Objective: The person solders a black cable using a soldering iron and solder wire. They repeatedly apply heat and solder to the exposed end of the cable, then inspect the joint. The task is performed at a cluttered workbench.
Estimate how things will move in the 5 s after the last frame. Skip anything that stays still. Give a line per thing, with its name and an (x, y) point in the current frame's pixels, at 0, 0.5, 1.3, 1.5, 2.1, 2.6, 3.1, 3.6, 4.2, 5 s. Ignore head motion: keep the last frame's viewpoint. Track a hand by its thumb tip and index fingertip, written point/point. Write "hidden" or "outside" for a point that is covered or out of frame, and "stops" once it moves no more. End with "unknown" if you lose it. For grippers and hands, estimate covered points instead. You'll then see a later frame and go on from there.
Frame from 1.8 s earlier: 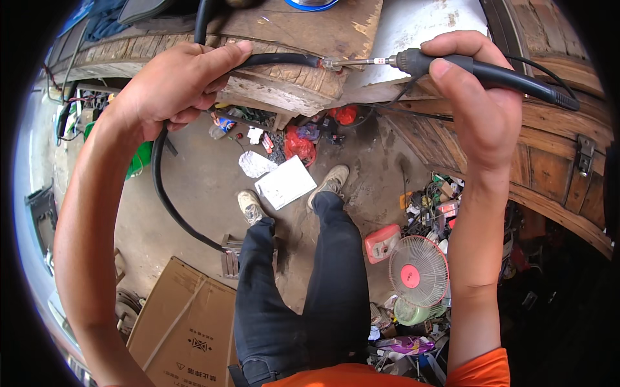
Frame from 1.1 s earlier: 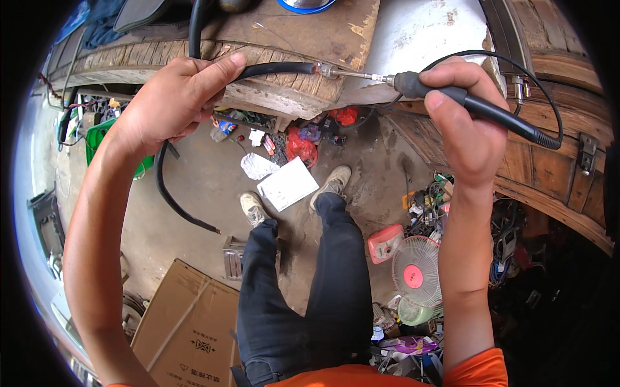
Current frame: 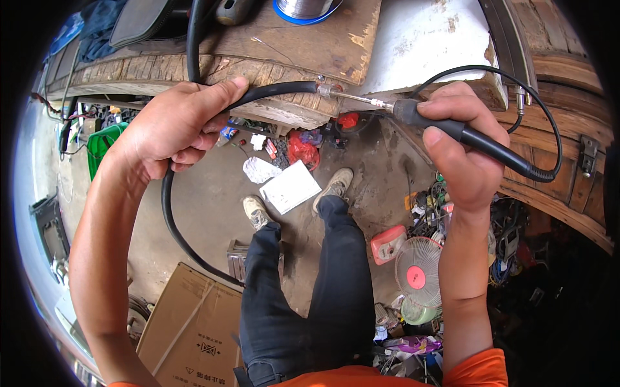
soldering iron with black handle: (438, 123) (446, 122) (452, 123) (457, 141) (439, 129) (426, 113) (421, 111) (421, 111) (414, 121) (401, 128)
black cable with copper lug: (171, 168) (166, 167) (173, 178) (197, 173) (225, 175) (256, 177) (270, 166) (273, 167) (277, 168) (275, 177)
left hand: (245, 81)/(198, 119) (243, 80)/(191, 116) (236, 84)/(194, 128) (235, 106)/(196, 156) (217, 142)/(218, 204) (243, 153)/(253, 211) (260, 152)/(264, 205) (261, 158)/(266, 206) (264, 158)/(273, 207) (259, 159)/(271, 208)
right hand: (432, 136)/(425, 110) (438, 132)/(432, 111) (440, 132)/(437, 109) (472, 162)/(469, 139) (458, 128)/(446, 114) (449, 109)/(433, 100) (445, 108)/(430, 98) (444, 108)/(429, 100) (434, 120)/(418, 109) (424, 127)/(411, 119)

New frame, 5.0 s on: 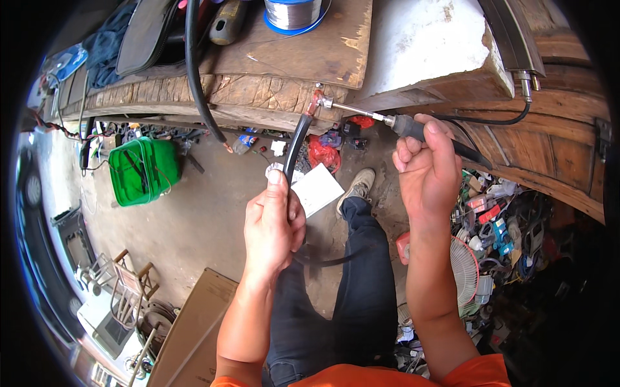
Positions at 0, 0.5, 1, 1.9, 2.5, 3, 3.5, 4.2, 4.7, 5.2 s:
soldering iron with black handle: (409, 128) (396, 166) (399, 163) (406, 165) (417, 168) (426, 148) (422, 145) (489, 206) (515, 238) (489, 300)
black cable with copper lug: (288, 184) (297, 189) (301, 188) (296, 187) (293, 187) (294, 187) (291, 188) (231, 191) hidden hidden
left hand: (270, 168)/(286, 214) (279, 166)/(296, 215) (282, 165)/(299, 211) (278, 167)/(292, 212) (277, 166)/(290, 212) (276, 166)/(289, 212) (274, 165)/(287, 211) (207, 180)/(230, 235) unknown
right hand: (432, 124)/(418, 118) (389, 175)/(402, 150) (390, 169)/(392, 147) (396, 167)/(387, 153) (400, 163)/(390, 149) (417, 149)/(414, 134) (408, 149)/(408, 132) (503, 231)/(502, 205) (520, 247)/(519, 236) (489, 313)/(492, 301)

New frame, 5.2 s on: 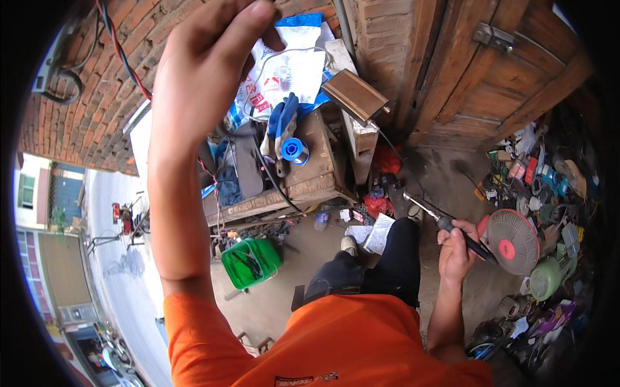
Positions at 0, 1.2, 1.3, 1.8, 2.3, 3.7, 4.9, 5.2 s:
soldering iron with black handle: (447, 223) (385, 231) (380, 228) (377, 218) (378, 219) (380, 220) (388, 207) (382, 210)
black cable with copper lug: hidden (275, 176) (271, 170) (268, 166) (274, 169) (277, 165) (277, 161) (268, 163)
left hand: (265, 6)/(273, 20) (271, 179)/(281, 170) (271, 183)/(281, 173) (275, 191)/(280, 177) (276, 189)/(277, 179) (287, 191)/(291, 186) (273, 181)/(286, 173) (276, 179)/(290, 168)
right hand: (454, 232)/(453, 223) (390, 236)/(390, 230) (385, 234)/(386, 227) (382, 223)/(383, 216) (382, 224)/(383, 217) (385, 226)/(385, 219) (395, 212)/(395, 207) (386, 215)/(387, 210)

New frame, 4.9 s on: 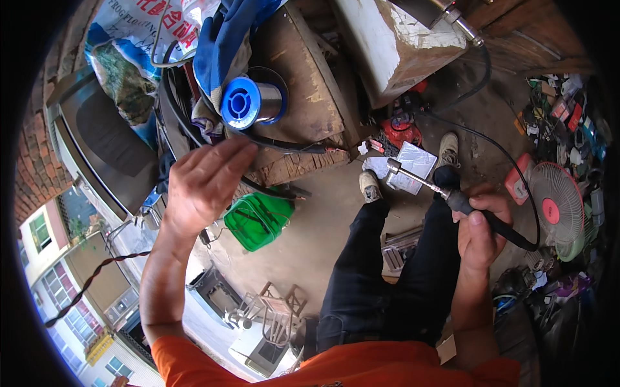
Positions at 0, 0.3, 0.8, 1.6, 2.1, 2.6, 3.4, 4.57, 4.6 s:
soldering iron with black handle: (460, 202) (448, 208) (460, 203) (429, 156) (429, 153) (425, 157) (420, 156) (427, 173) (426, 173)
black cable with copper lug: (225, 131) (212, 135) (208, 130) (216, 133) (217, 135) (232, 132) stops
thin silver solder wire: hidden hidden hidden (288, 121) (288, 121) (288, 121) (317, 135) (295, 156) (297, 155)
left hand: (233, 164)/(250, 148) (240, 157)/(259, 128) (243, 154)/(250, 136) (252, 150)/(256, 132) (254, 153)/(258, 135) (290, 146)/(298, 118) (296, 121)/(290, 112) (293, 166)/(283, 162) (292, 168)/(281, 164)
right hand: (473, 219)/(471, 202) (457, 224)/(457, 206) (471, 220)/(471, 199) (402, 156)/(391, 135) (404, 154)/(392, 132) (391, 155)/(383, 137) (388, 155)/(376, 137) (401, 170)/(401, 151) (399, 171)/(400, 153)

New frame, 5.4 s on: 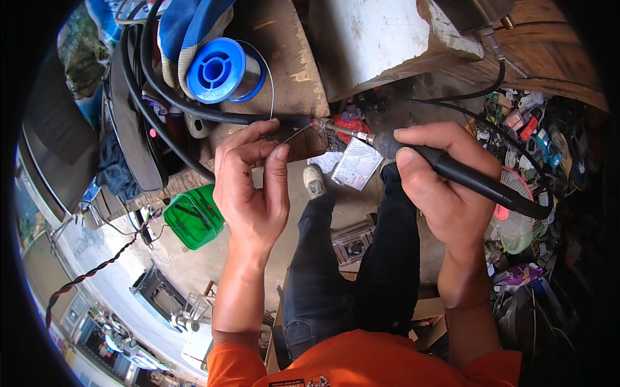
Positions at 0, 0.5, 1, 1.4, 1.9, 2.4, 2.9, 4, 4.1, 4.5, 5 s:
soldering iron with black handle: (430, 160) (427, 166) (423, 170) (422, 175) (431, 152) (443, 167) (453, 215) (480, 262) (472, 264) (490, 264) (459, 235)
black cable with copper lug: (192, 109) (192, 109) (192, 109) (192, 109) (192, 109) (192, 109) (160, 80) (140, 100) (126, 111) (146, 122) (121, 170)
thin silver solder wire: (277, 144) (282, 145) (283, 146) (274, 142) (284, 141) (266, 113) stops
left hand: (281, 147)/(271, 150) (283, 148)/(275, 149) (286, 148)/(275, 149) (276, 145)/(262, 145) (285, 145)/(273, 143) (265, 173)/(250, 161) (144, 41)/(140, 42) (120, 75)/(126, 88) (111, 102)/(120, 108) (135, 127)/(141, 121) (110, 172)/(118, 165)
right hand: (404, 159)/(399, 137) (399, 164)/(397, 139) (393, 164)/(392, 141) (391, 168)/(391, 145) (402, 152)/(399, 132) (459, 171)/(452, 155) (462, 217)/(459, 205) (485, 264)/(486, 252) (479, 266)/(480, 255) (485, 257)/(485, 246) (444, 228)/(447, 212)

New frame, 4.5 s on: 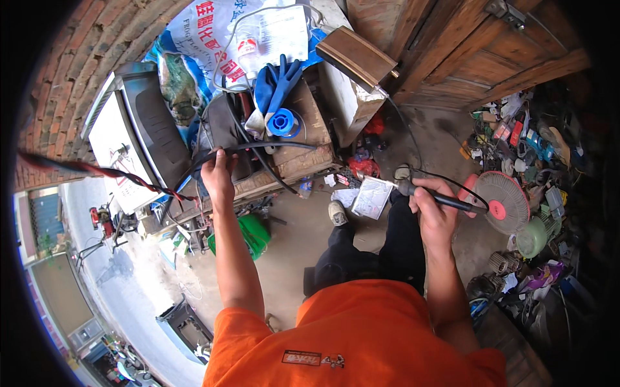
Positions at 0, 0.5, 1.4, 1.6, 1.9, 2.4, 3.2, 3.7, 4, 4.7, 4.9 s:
soldering iron with black handle: (422, 193) (400, 183) (364, 175) (364, 174) (376, 176) (383, 183) (363, 174) (366, 148) (366, 144) (360, 138) (360, 134)
black cable with copper lug: (223, 151) (207, 175) (219, 152) (219, 152) (229, 145) (243, 141) (257, 162) (250, 171) (246, 171) (244, 175) (248, 173)
left hand: (219, 151)/(222, 149) (205, 171)/(208, 170) (220, 145)/(222, 155) (219, 144)/(222, 156) (230, 145)/(218, 153) (285, 154)/(285, 141) (270, 171)/(271, 163) (280, 171)/(277, 168) (278, 165)/(279, 156) (278, 168)/(280, 155) (287, 169)/(291, 154)
right hand: (416, 189)/(414, 184) (388, 180)/(389, 172) (357, 179)/(360, 170) (359, 182)/(362, 171) (376, 188)/(378, 177) (381, 197)/(385, 186) (362, 186)/(367, 171) (366, 148)/(368, 141) (364, 146)/(363, 139) (344, 142)/(342, 135) (342, 139)/(340, 134)

